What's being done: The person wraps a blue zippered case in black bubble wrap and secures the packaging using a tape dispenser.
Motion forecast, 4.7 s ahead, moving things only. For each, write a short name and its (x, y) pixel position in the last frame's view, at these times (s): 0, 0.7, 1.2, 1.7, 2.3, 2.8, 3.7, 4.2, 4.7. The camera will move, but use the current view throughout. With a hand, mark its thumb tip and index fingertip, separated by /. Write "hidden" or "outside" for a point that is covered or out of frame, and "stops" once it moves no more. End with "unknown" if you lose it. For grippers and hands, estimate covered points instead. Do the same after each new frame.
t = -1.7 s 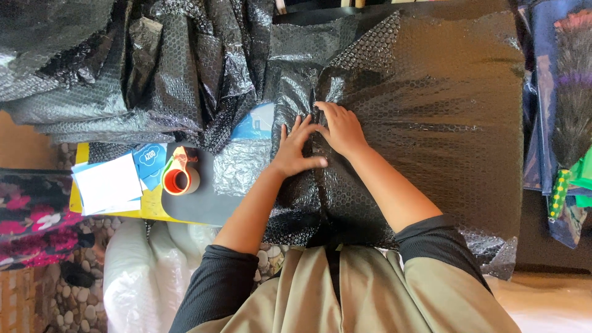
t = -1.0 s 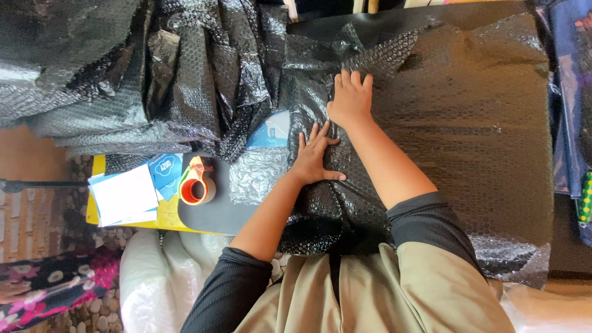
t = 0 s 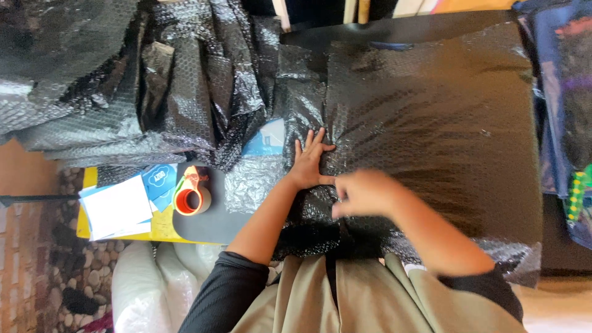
black bubble-wrapped package: (412, 148) (407, 161) (405, 156) (413, 158) (410, 155) stops
orange tape dispenser: (192, 195) (192, 195) (192, 195) (194, 189) (341, 234) (386, 248) (372, 231) (383, 248) (368, 238)
left hand: (342, 184)/(335, 148) (343, 186)/(335, 150) (265, 163)/(246, 144) (212, 200)/(179, 186) (338, 268)/(317, 215) (388, 284)/(367, 225) (368, 243)/(354, 253) (387, 287)/(361, 272) (368, 267)/(346, 255)
right hand: (333, 207)/(340, 195) (325, 264)/(321, 248) (344, 232)/(339, 219) (345, 246)/(347, 227) (378, 234)/(385, 212) (405, 234)/(418, 217) (405, 223)/(411, 227) (412, 239)/(430, 243) (471, 250)/(494, 256)

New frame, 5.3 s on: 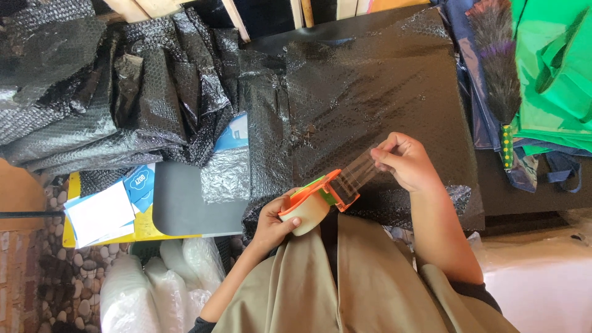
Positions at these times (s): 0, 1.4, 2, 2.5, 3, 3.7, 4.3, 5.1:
orange tape dispenser: (314, 202) (198, 204) stops
clear tape strip: (359, 171) (310, 124) (314, 124) (313, 126) (297, 123) (290, 128) (283, 125) (279, 127)
left hand: (305, 220)/(286, 220) (251, 176)/(244, 160) (281, 134)/(282, 124) (302, 122)/(306, 124) (289, 125)/(281, 125) (288, 130)/(282, 129) (280, 128)/(275, 129) (277, 124)/(275, 127)
right hand: (373, 153)/(385, 156) (317, 115)/(320, 121) (321, 116)/(323, 124) (321, 118)/(322, 126) (297, 123)/(305, 125) (292, 136)/(290, 127) (281, 144)/(286, 127) (284, 132)/(281, 127)

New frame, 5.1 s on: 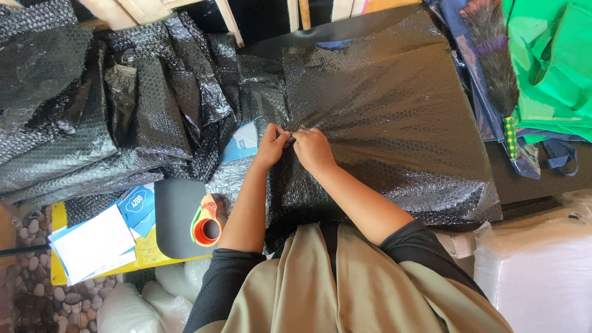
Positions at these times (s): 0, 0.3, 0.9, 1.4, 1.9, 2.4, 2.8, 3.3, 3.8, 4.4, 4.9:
black bubble-wrapped package: (368, 128) (369, 127) (367, 126) (366, 124) (368, 127) (362, 126) (354, 104) (355, 102) (358, 103) (364, 109) (363, 111)
orange tape dispenser: (208, 224) (208, 224) (208, 224) (208, 224) (208, 224) (208, 224) (208, 224) (208, 224) (208, 224) (211, 214) (300, 192)
clear tape strip: (291, 135) (292, 136) (294, 134) (291, 133) (300, 135) (300, 137) (303, 115) (304, 108) stops
left hand: (287, 132)/(284, 134) (287, 134)/(283, 136) (288, 140)/(279, 129) (293, 155)/(288, 134) (290, 162)/(275, 138) (291, 211)/(261, 186) (298, 185)/(266, 169) (307, 198)/(284, 190) (326, 200)/(319, 182) (230, 225)/(191, 215) (309, 222)/(274, 188)
right hand: (299, 140)/(295, 135) (293, 142)/(293, 134) (301, 141)/(297, 135) (293, 160)/(294, 140) (327, 199)/(329, 171) (455, 194)/(493, 156) (455, 156)/(493, 127) (425, 166)/(426, 160) (376, 179)/(369, 171) (384, 198)/(377, 183) (384, 168)/(383, 159)

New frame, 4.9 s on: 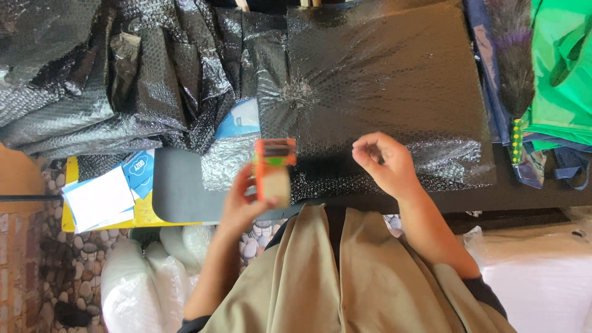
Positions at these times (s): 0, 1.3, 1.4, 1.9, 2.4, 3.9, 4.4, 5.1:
orange tape dispenser: (274, 172) (350, 194) (348, 197) (311, 211) (247, 233) (103, 319) (137, 311) (133, 285)
clear tape strip: hidden hidden hidden hidden (269, 213) (180, 228) (176, 233) (172, 229)
left hand: (278, 201)/(252, 165) (365, 213)/(340, 200) (360, 213)/(345, 214) (310, 229)/(302, 242) (255, 250)/(240, 261) outside/(116, 332) (137, 332)/outside (140, 303)/(147, 306)
right hand: (353, 157)/(355, 147) (360, 171)/(367, 174) (356, 173)/(363, 175) (323, 186)/(329, 183) (280, 190)/(287, 187) (181, 222)/(182, 219) (177, 221)/(178, 218) (124, 270)/(119, 255)

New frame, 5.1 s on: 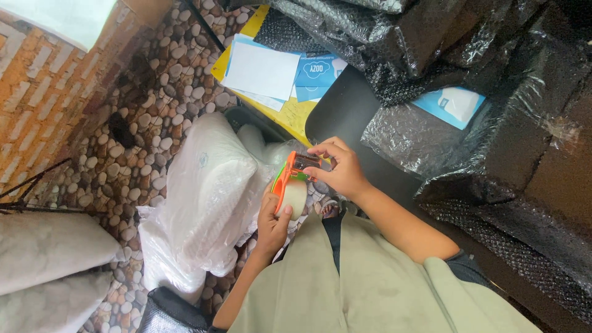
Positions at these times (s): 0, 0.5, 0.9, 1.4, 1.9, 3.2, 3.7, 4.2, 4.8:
orange tape dispenser: (292, 185) (299, 186) (300, 193) (313, 201) (325, 203) (358, 206) (383, 213) (359, 206) (300, 194)
clear tape strip: hidden hidden hidden (348, 192) (353, 190) (403, 181) (434, 210) (398, 187) (330, 185)
left hand: (291, 206)/(288, 211) (304, 204)/(298, 208) (302, 209)/(294, 217) (315, 218)/(302, 221) (309, 211)/(310, 224) (339, 216)/(336, 225) (372, 227)/(364, 234) (347, 218)/(338, 224) (288, 209)/(284, 212)
right hand: (305, 169)/(310, 153) (321, 169)/(324, 170) (321, 184)/(328, 180) (353, 183)/(360, 181) (364, 182)/(373, 182) (417, 168)/(427, 168) (450, 212)/(464, 208) (408, 167)/(419, 169) (325, 178)/(334, 181)

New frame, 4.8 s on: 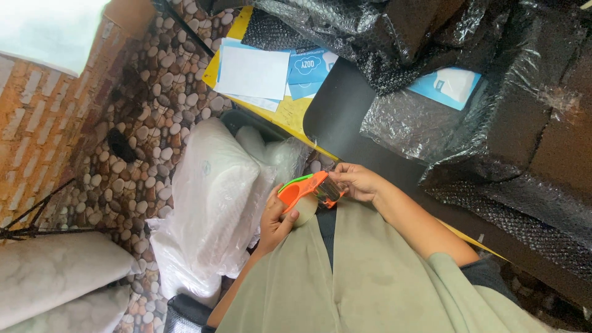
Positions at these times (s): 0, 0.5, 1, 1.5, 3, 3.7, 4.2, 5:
orange tape dispenser: (306, 194) (263, 179) (271, 175) (308, 167) (347, 171) (348, 179) (328, 177) (292, 175)
clear tape strip: (335, 181) (320, 158) (322, 154) hidden (331, 148) stops
clear tape strip: hidden hidden hidden hidden (385, 170) (376, 175) (355, 174) (340, 171)
left hand: (296, 210)/(292, 213) (249, 196)/(250, 206) (257, 189)/(260, 200) (301, 180)/(300, 188) (347, 186)/(327, 191) (340, 192)/(327, 197) (322, 195)/(307, 202) (282, 186)/(271, 199)
right hand: (329, 175)/(338, 177) (325, 150)/(330, 147) (325, 146)/(337, 141) (325, 150)/(329, 138) (394, 160)/(403, 159) (371, 169)/(378, 174) (353, 167)/(360, 170) (345, 160)/(347, 157)

